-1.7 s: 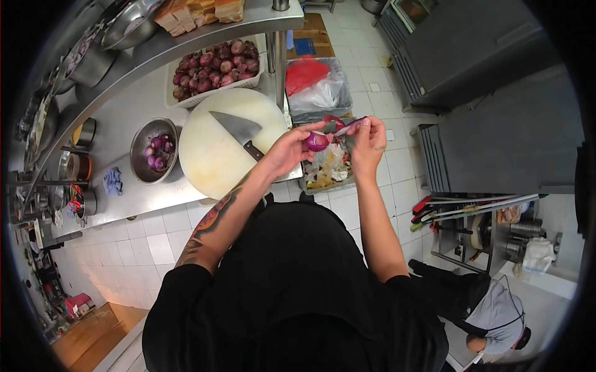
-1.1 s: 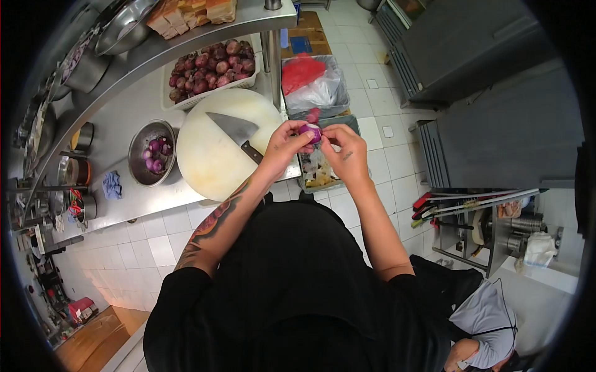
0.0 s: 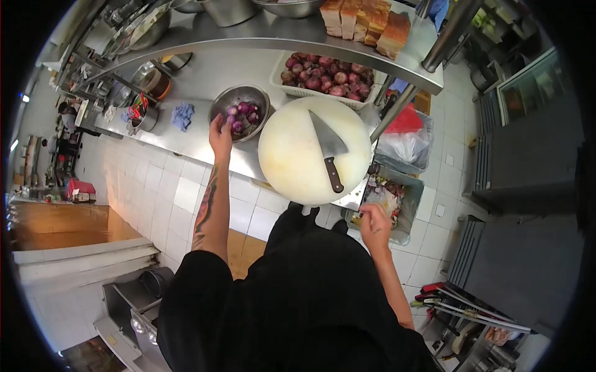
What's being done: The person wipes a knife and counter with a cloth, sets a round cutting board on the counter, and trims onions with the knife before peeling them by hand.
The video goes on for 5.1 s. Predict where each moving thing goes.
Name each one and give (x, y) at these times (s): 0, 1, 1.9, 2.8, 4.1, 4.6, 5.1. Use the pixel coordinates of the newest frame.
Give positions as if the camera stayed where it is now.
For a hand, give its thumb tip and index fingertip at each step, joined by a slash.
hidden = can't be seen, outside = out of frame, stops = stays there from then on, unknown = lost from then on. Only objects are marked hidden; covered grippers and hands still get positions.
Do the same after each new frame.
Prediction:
kitchen knife with dark handle: (329, 149) (363, 195) (438, 237) (404, 217) (389, 208) (394, 230) (379, 203)
small red onion: hidden hidden hidden (360, 154) (378, 209) (383, 204) (368, 204)
left hand: (227, 118)/(222, 111) (320, 82)/(316, 71) (378, 156)/(382, 148) (351, 137)/(368, 151) (389, 200)/(392, 195) (385, 206)/(392, 196) (376, 193)/(381, 194)
right hand: (369, 208)/(366, 207) (355, 224)/(366, 212) (425, 255)/(430, 250) (394, 234)/(399, 227) (388, 230)/(400, 218) (384, 250)/(387, 251) (381, 228)/(393, 218)

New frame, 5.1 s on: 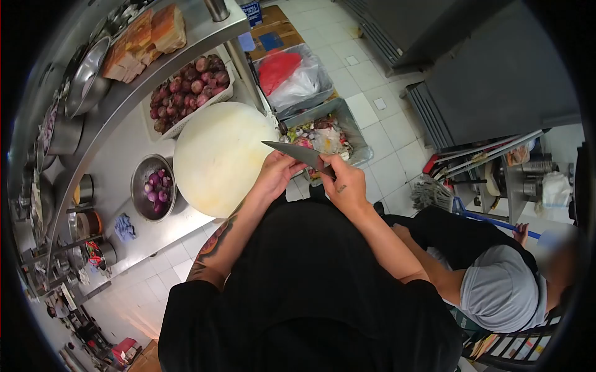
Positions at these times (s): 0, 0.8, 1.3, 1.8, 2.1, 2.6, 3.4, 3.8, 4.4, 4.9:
kitchen knife with dark handle: (302, 154) (348, 170) (273, 141) (263, 146) (271, 136) (255, 145) (241, 158) (231, 132) (232, 144) (232, 144)
small red onion: (296, 163) (315, 165) (253, 129) (246, 139) (244, 139) (242, 143) (239, 172) (206, 159) (221, 150) (256, 150)
left hand: (293, 148)/(300, 144) (311, 156)/(317, 157) (238, 128)/(255, 122) (231, 138)/(247, 131) (229, 140)/(245, 131) (228, 143)/(242, 134) (237, 179)/(238, 155) (200, 164)/(204, 146) (211, 155)/(216, 138) (249, 154)/(250, 136)
right hand: (324, 171)/(324, 155) (356, 186)/(359, 183) (290, 160)/(296, 162) (280, 164)/(285, 165) (283, 160)/(288, 162) (273, 164)/(275, 161) (264, 172)/(273, 170) (245, 153)/(242, 133) (258, 134)/(257, 130) (266, 155)/(265, 141)

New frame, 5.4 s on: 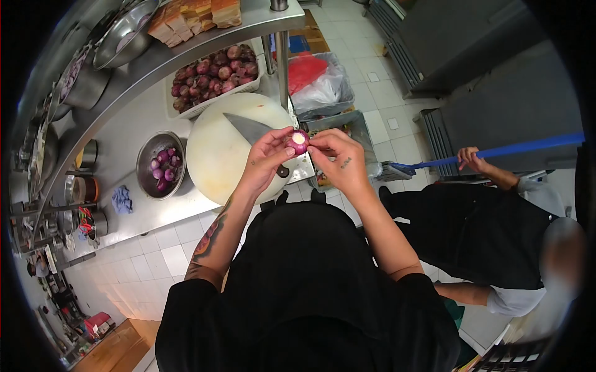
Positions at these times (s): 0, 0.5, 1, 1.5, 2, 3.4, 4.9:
small red onion: (298, 141) (305, 140) (311, 139) (322, 131) (319, 124) (320, 123) (321, 118)
left hand: (293, 147)/(292, 127) (304, 147)/(299, 128) (303, 138)/(308, 124) (317, 124)/(323, 119) (310, 113)/(321, 119) (315, 116)/(319, 106) (313, 109)/(324, 107)
right hand: (313, 146)/(313, 140) (317, 144)/(322, 139) (327, 136)/(331, 133) (330, 128)/(329, 132) (342, 124)/(335, 125) (330, 121)/(329, 119) (346, 120)/(348, 110)

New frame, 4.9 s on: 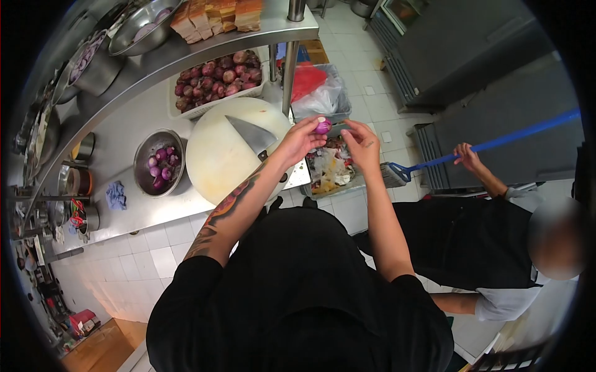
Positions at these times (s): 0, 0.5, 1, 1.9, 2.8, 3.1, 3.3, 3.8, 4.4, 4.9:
left hand: (315, 117)/(324, 115) (325, 138)/(326, 119) (317, 137)/(321, 120) (321, 140)/(319, 122) (319, 134)/(320, 119) (315, 132)/(318, 118) (316, 135)/(318, 117) (319, 137)/(318, 119) (319, 124)/(326, 119) (317, 119)/(329, 128)
right hand: (345, 129)/(348, 119) (336, 131)/(336, 125) (327, 135)/(328, 130) (329, 133)/(330, 131) (330, 133)/(332, 133) (337, 132)/(337, 132) (335, 130)/(335, 128) (341, 129)/(340, 129) (342, 132)/(342, 126) (338, 133)/(338, 129)

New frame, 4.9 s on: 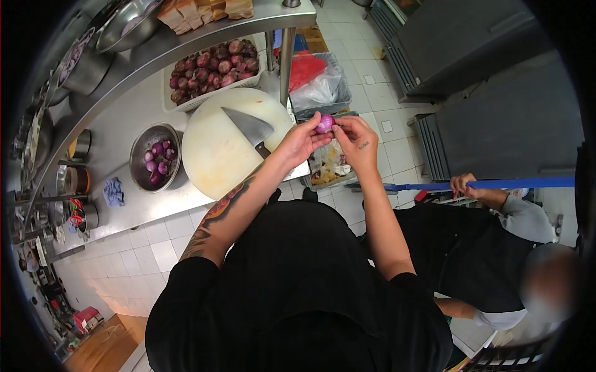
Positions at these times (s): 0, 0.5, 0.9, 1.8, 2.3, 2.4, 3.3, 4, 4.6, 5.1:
left hand: (315, 109)/(328, 118) (314, 113)/(325, 120) (312, 116)/(321, 122) (314, 118)/(321, 120) (316, 120)/(321, 106) (320, 120)/(323, 105) (325, 133)/(327, 110) (325, 139)/(327, 117) stops
right hand: (337, 124)/(338, 120) (334, 127)/(333, 123) (331, 128)/(331, 125) (331, 128)/(334, 125) (353, 121)/(351, 118) (354, 119)/(353, 116) (335, 124)/(336, 116) (340, 131)/(343, 127) (336, 129)/(336, 124) (332, 130)/(330, 125)

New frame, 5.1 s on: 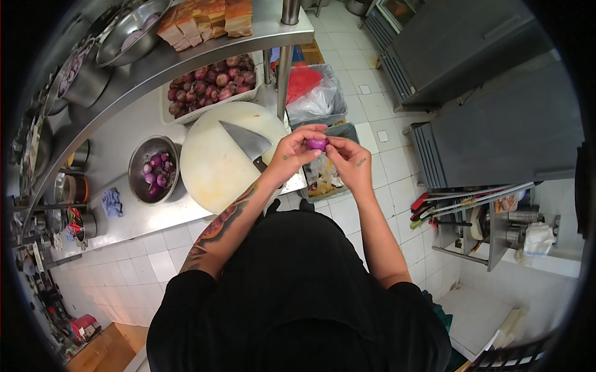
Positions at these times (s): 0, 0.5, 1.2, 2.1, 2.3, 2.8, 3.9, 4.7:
kitchen knife with dark handle: (251, 144) (251, 144) (251, 144) (246, 143) (253, 147) (349, 195) (343, 186) (319, 163)
small red onion: hidden hidden hidden hidden hidden hidden (244, 79) (315, 158)
left hand: (319, 151)/(322, 137) (316, 135)/(317, 119) (300, 123)/(318, 123) (183, 157)/(174, 152) (186, 119)/(184, 112) (231, 85)/(228, 82) (249, 81)/(242, 71) (315, 161)/(317, 153)
right hand: (329, 145)/(327, 141) (329, 137)/(331, 132) (348, 141)/(346, 133) (259, 169)/(251, 147) (270, 168)/(266, 146) (346, 215)/(347, 210) (345, 203)/(343, 200) (337, 183)/(338, 164)

